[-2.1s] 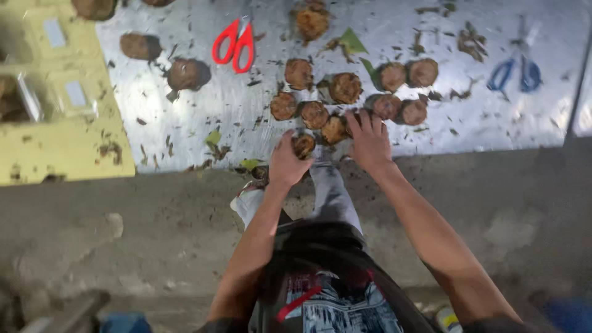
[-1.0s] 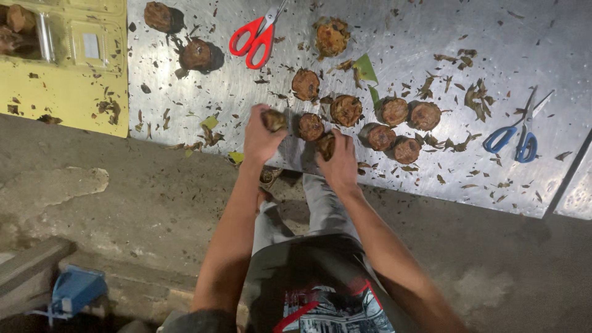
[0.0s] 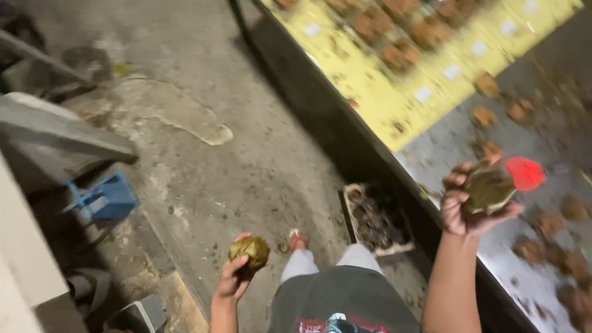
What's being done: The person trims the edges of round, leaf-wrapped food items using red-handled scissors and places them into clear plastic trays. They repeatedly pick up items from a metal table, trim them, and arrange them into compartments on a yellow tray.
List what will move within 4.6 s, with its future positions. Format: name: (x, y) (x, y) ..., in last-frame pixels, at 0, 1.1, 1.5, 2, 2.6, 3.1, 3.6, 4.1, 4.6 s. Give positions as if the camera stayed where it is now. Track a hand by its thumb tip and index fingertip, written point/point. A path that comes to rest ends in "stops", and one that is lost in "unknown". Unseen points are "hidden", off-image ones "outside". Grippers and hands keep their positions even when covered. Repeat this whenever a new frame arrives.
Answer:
round leaf-wrapped cake: (249, 253) (174, 19) outside outside outside outside outside outside outside
round leaf-wrapped cake: (487, 188) outside outside outside outside stops
left hand: (245, 257)/(249, 234) (178, 6)/(173, 6) outside outside outside outside outside outside outside
right hand: (518, 210)/(487, 171) outside outside outside outside outside outside stops

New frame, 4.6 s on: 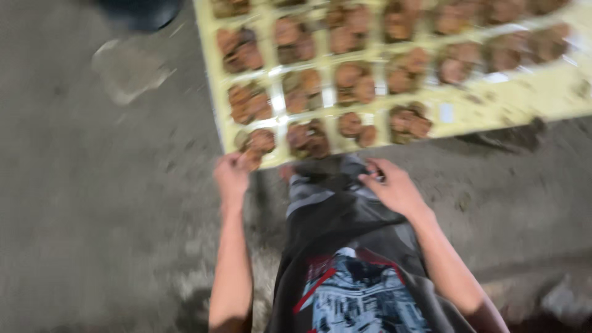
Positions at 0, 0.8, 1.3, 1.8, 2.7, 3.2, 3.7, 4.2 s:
right hand: (364, 179)/(370, 160) (562, 115)/(568, 110) outside (531, 116)/(506, 89) (471, 146)/(461, 131) (485, 155)/(485, 134) (522, 170)/(522, 158) outside/(583, 175)

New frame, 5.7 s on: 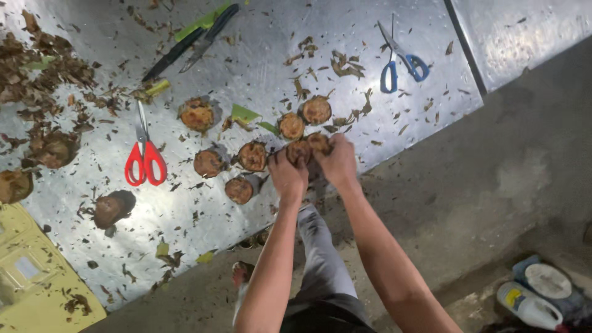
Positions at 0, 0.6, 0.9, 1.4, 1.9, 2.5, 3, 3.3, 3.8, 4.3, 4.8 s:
round leaf-wrapped cake: (298, 152) (306, 159) (313, 166) (298, 130) (303, 188) (251, 242) outside outside outside outside outside
round leaf-wrapped cake: (318, 144) (341, 152) (363, 138) (327, 108) (307, 113) (340, 168) (281, 268) (222, 323) outside outside outside
left hand: (301, 158)/(283, 148) (299, 158)/(302, 144) (323, 163)/(315, 149) (311, 139)/(294, 122) (313, 189)/(288, 172) (256, 247)/(248, 234) outside outside outside outside outside
right hand: (319, 153)/(333, 142) (351, 142)/(342, 138) (359, 139)/(363, 125) (331, 100)/(331, 93) (308, 138)/(304, 94) (333, 165)/(334, 152) (271, 263)/(257, 247) (203, 319)/(207, 309) outside outside outside

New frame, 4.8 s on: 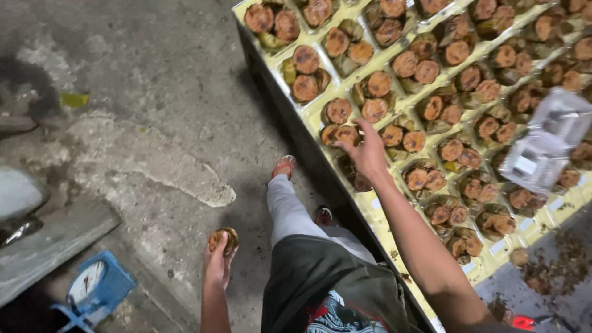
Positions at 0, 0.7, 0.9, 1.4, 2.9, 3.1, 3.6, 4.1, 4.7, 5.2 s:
round leaf-wrapped cake: (223, 241) (227, 215) (225, 207) (248, 185) (248, 196) (281, 189) (412, 272) (475, 326) stops
round leaf-wrapped cake: (347, 137) (356, 135) (354, 123) (354, 123) hidden hidden hidden hidden hidden hidden
stack of clear plastic containers: (546, 141) (546, 141) (546, 141) (546, 141) (546, 141) (546, 141) (546, 141) (540, 141) (492, 268) (457, 272)
left hand: (223, 234)/(223, 230) (229, 207)/(227, 204) (229, 200)/(227, 197) (253, 180)/(250, 167) (254, 181)/(253, 179) (290, 173)/(293, 175) (402, 242)/(391, 245) (526, 201)/(545, 186) outside outside/(485, 329)
right hand: (340, 143)/(355, 120) (358, 129)/(369, 128) (350, 123)/(365, 115) (349, 120)/(364, 111) (305, 137)/(311, 117) (314, 185)/(321, 154) (419, 277)/(436, 275) (485, 331)/(496, 332) (519, 322)/(517, 316) (469, 307)/(475, 302)

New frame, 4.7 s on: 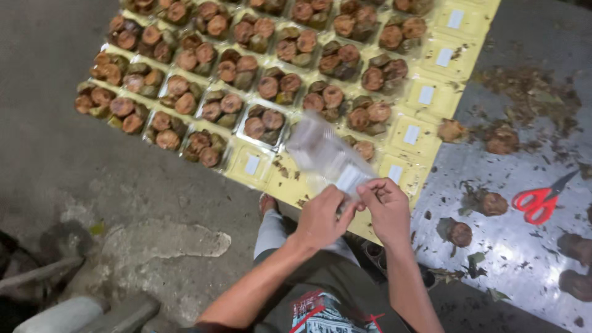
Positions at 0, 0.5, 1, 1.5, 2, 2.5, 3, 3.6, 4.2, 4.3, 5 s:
round leaf-wrapped cake: (460, 234) (460, 234) (460, 234) (460, 234) (460, 234) (460, 234) (461, 232) (353, 210) (247, 166) (240, 162) hidden
stack of clear plastic containers: (330, 159) (273, 185) (158, 120) (241, 41) (266, 62) (270, 76) stops
clear plastic clamshell container: hidden (315, 209) (298, 182) (292, 183) stops
left hand: (350, 205)/(344, 200) (268, 217)/(266, 215) (126, 141)/(130, 137) (264, 78)/(259, 75) (271, 112)/(268, 93) (263, 191)/(263, 165) (268, 198)/(260, 167) (298, 200)/(304, 196) (244, 163)/(250, 156) (243, 160)/(248, 154) (359, 266)/(356, 262)
right hand: (361, 193)/(362, 189) (320, 210)/(327, 202) (310, 196)/(320, 187) (303, 197)/(311, 195) (267, 196)/(275, 185) (371, 250)/(376, 247) (441, 233)/(482, 233) (342, 219)/(359, 202) (307, 265)/(317, 256) (316, 280)/(326, 273) outside

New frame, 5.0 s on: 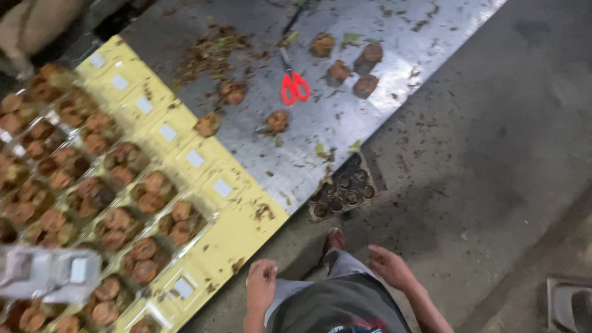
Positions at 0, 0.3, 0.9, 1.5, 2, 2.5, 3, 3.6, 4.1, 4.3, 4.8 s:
round leaf-wrapped cake: (339, 71) (339, 71) (336, 63) (320, 98) (321, 85) (318, 91) (286, 168) (285, 222) (278, 287) (235, 316) (133, 331)
round leaf-wrapped cake: (365, 86) (365, 86) (365, 86) (365, 86) (332, 106) (333, 117) (296, 188) (294, 235) (290, 285) (244, 311) (153, 317)
round leaf-wrapped cake: (371, 54) (371, 54) (371, 54) (371, 54) (371, 52) (377, 61) (367, 80) (370, 55) (361, 144) (356, 184) (270, 260)
left hand: (274, 267)/(273, 265) (309, 215)/(310, 219) (343, 80)/(348, 62) (323, 94)/(326, 93) (331, 97)/(326, 79) (330, 97)/(326, 94) (294, 172)/(296, 166) (298, 227)/(288, 212) (285, 276)/(272, 275) (240, 304)/(228, 304) (150, 320)/(136, 322)
right hand: (371, 261)/(371, 246) (408, 219)/(411, 219) (380, 121)/(389, 107) (354, 98)/(367, 91) (361, 61)/(379, 32) (372, 52)/(391, 48) (361, 73)/(371, 71) (357, 50)/(379, 38) (340, 110)/(345, 91) (346, 188)/(346, 171) (262, 283)/(262, 253)

